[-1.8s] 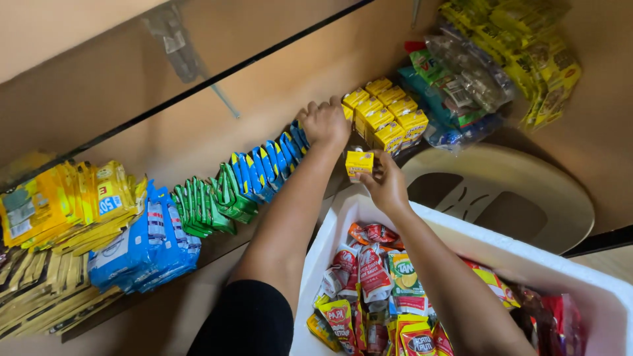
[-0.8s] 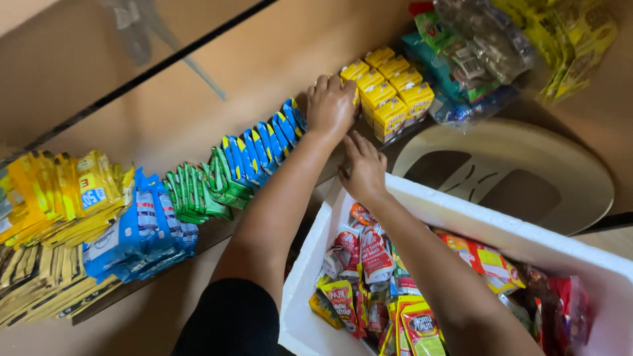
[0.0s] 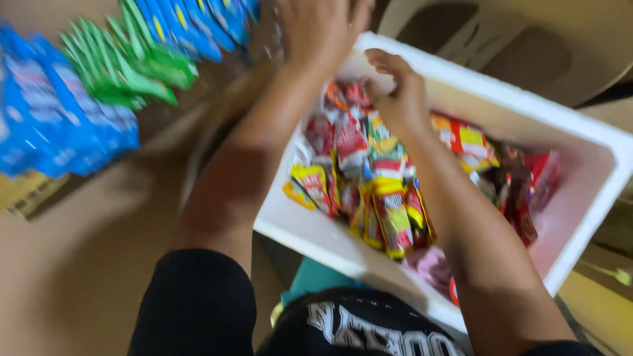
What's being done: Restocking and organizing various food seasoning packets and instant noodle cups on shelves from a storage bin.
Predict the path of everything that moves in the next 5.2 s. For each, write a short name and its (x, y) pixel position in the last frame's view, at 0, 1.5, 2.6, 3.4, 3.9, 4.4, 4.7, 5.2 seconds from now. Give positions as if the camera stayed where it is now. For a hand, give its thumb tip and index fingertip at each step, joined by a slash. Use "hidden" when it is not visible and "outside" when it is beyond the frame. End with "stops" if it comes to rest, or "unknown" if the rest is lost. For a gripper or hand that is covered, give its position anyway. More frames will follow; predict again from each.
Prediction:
bunch of red Crispy Fry packets: (516, 213) (516, 213) (444, 233) (438, 259) (419, 223) (352, 162) (291, 111) outside
green and white pouch: hidden (459, 189) (460, 168) stops
right hand: (365, 87)/(370, 57) (402, 277)/(397, 261) (442, 238)/(455, 215) (431, 265)/(432, 231) (421, 232)/(422, 211) (369, 186)/(377, 152) (316, 120)/(315, 97) outside

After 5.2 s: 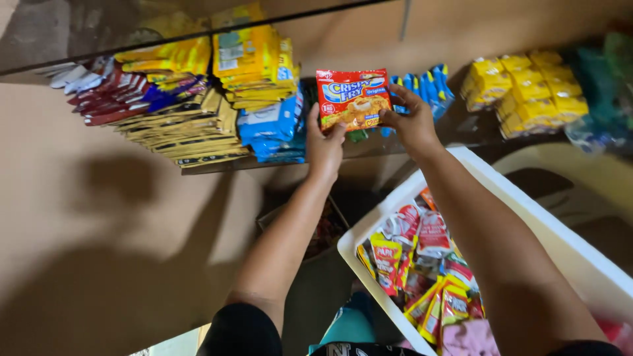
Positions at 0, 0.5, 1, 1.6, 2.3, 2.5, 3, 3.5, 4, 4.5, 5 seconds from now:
bunch of red Crispy Fry packets: (354, 100) (345, 98) (348, 110) (338, 77) stops
bunch of red Crispy Fry packets: outside outside outside outside outside outside (550, 355) (489, 327) (511, 318) (480, 305) (440, 217)
left hand: (344, 122)/(321, 106) (348, 128)/(344, 105) (357, 139)/(353, 120) (438, 203)/(452, 184) outside/(571, 354) outside/(550, 341) (554, 349)/(587, 345) (487, 323)/(474, 273) (501, 310)/(495, 298) (464, 295)/(457, 278) (418, 226)/(410, 211)
right hand: (380, 112)/(390, 87) (368, 98)/(375, 86) (373, 130)/(373, 117) (444, 204)/(456, 185) outside outside outside (505, 355)/(534, 338) (548, 344)/(544, 329) (496, 327)/(497, 307) (456, 235)/(452, 224)

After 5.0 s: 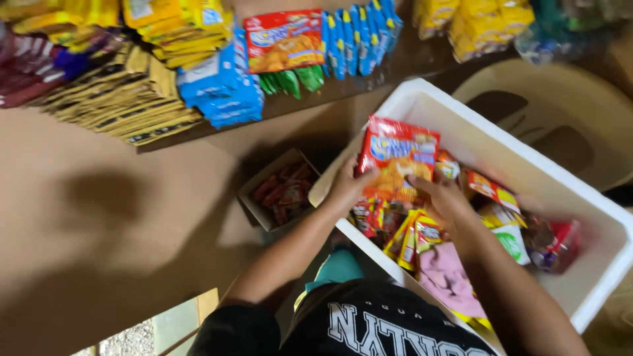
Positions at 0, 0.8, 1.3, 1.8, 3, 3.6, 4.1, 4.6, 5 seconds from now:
bunch of red Crispy Fry packets: (400, 160) (296, 17) (296, 25) (318, 36) stops
clear bag with red and white label: (554, 243) (554, 243) (554, 243) (554, 243) (546, 252) (501, 240) (520, 180) (539, 102) outside
green and white pouch: (508, 243) (508, 243) (508, 243) (508, 243) (459, 230) (451, 239) (445, 246) stops
left hand: (378, 172)/(371, 159) (295, 52)/(271, 8) (289, 69)/(286, 32) (411, 154)/(432, 127) (461, 251)/(470, 238) (504, 242)/(497, 234) (510, 188)/(510, 170) (525, 81)/(520, 82) outside
right hand: (414, 175)/(411, 165) (313, 30)/(323, 3) (311, 42)/(334, 13) (428, 144)/(446, 121) (529, 266)/(536, 255) (486, 289)/(490, 278) (523, 220)/(527, 201) (575, 134)/(577, 123) outside

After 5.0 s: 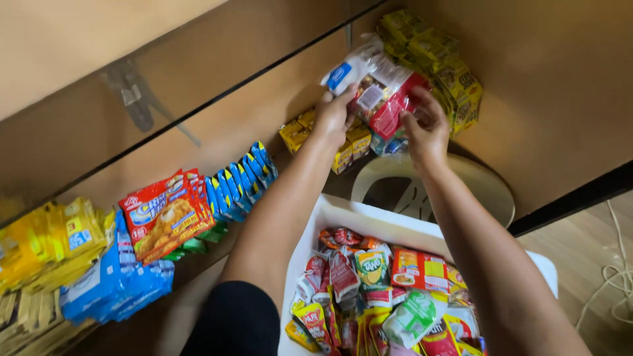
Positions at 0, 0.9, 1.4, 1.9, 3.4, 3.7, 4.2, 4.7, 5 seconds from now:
clear bag with red and white label: (376, 87) (362, 102) hidden hidden (279, 133) stops
single red Crispy Fry packet: (419, 270) (419, 270) (419, 270) (410, 255) (139, 245) (120, 228) (138, 232) (102, 239) (102, 239)
green and white pouch: (413, 317) (413, 317) (413, 317) (413, 317) (413, 317) (413, 317) (413, 317) (413, 317) (376, 295)
left hand: (354, 88)/(354, 88) (351, 104)/(337, 88) (403, 227)/(405, 215) (400, 270)/(409, 255) (109, 279)/(105, 273) (123, 258)/(103, 240) (128, 254)/(122, 237) (323, 319)/(328, 296) (381, 352)/(386, 321)
right hand: (402, 116)/(416, 91) (380, 134)/(386, 112) (432, 241)/(434, 229) outside/(432, 332) (170, 253)/(175, 222) (151, 229)/(146, 207) (205, 222)/(214, 204) (387, 293)/(386, 287) (403, 347)/(404, 332)

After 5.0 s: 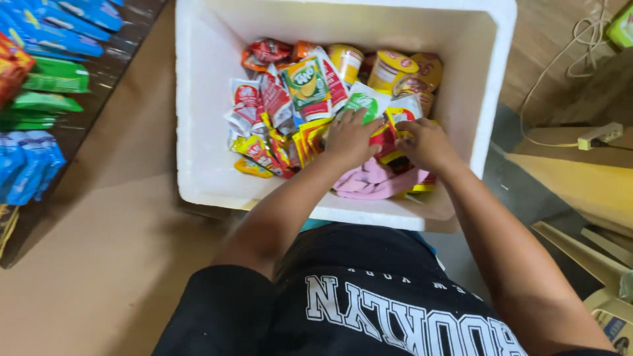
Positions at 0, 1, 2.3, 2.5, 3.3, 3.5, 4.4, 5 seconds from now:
yellow and brown instant noodle cup: (392, 71) (397, 55) (301, 121) (298, 122) (269, 120) (260, 137) hidden hidden
yellow instant noodle cup: (345, 62) (345, 62) (350, 51) (355, 56) (327, 92) (317, 102) hidden hidden
green and white pouch: (364, 104) (350, 123) (342, 152) (342, 152) (342, 152) (342, 152) hidden hidden
left hand: (375, 152)/(380, 121) (360, 149)/(361, 137) (319, 138)/(289, 116) (318, 142)/(286, 118) (294, 127)/(244, 109) (281, 139)/(225, 112) unknown
right hand: (398, 142)/(398, 128) (401, 78)/(420, 45) (343, 61)/(367, 44) (338, 60)/(369, 50) (324, 112)/(358, 58) (316, 120)/(344, 54) unknown

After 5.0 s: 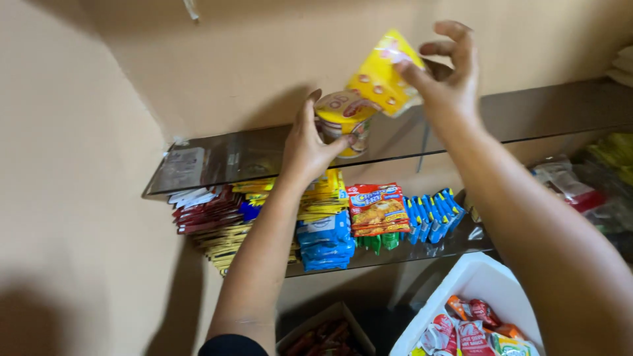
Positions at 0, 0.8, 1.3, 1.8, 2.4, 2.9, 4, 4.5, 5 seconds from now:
yellow and brown instant noodle cup: (344, 123) (340, 123) (314, 122) (304, 123) (298, 126) (293, 130) (166, 146) (168, 148) (184, 136)
yellow instant noodle cup: (389, 74) (350, 63) (327, 72) (317, 64) (302, 71) (286, 74) (138, 95) (150, 101) (163, 100)
left hand: (352, 137)/(316, 89) (349, 136)/(307, 85) (314, 130)/(285, 84) (309, 127)/(268, 90) (302, 129)/(273, 91) (300, 131)/(264, 92) (167, 147)/(109, 119) (173, 152)/(113, 125) (165, 109)/(135, 93)
right hand: (403, 67)/(440, 30) (348, 86)/(389, 51) (325, 111)/(330, 68) (304, 105)/(331, 42) (307, 105)/(322, 38) (284, 111)/(303, 49) (149, 130)/(166, 78) (172, 134)/(192, 83) (224, 132)/(229, 86)

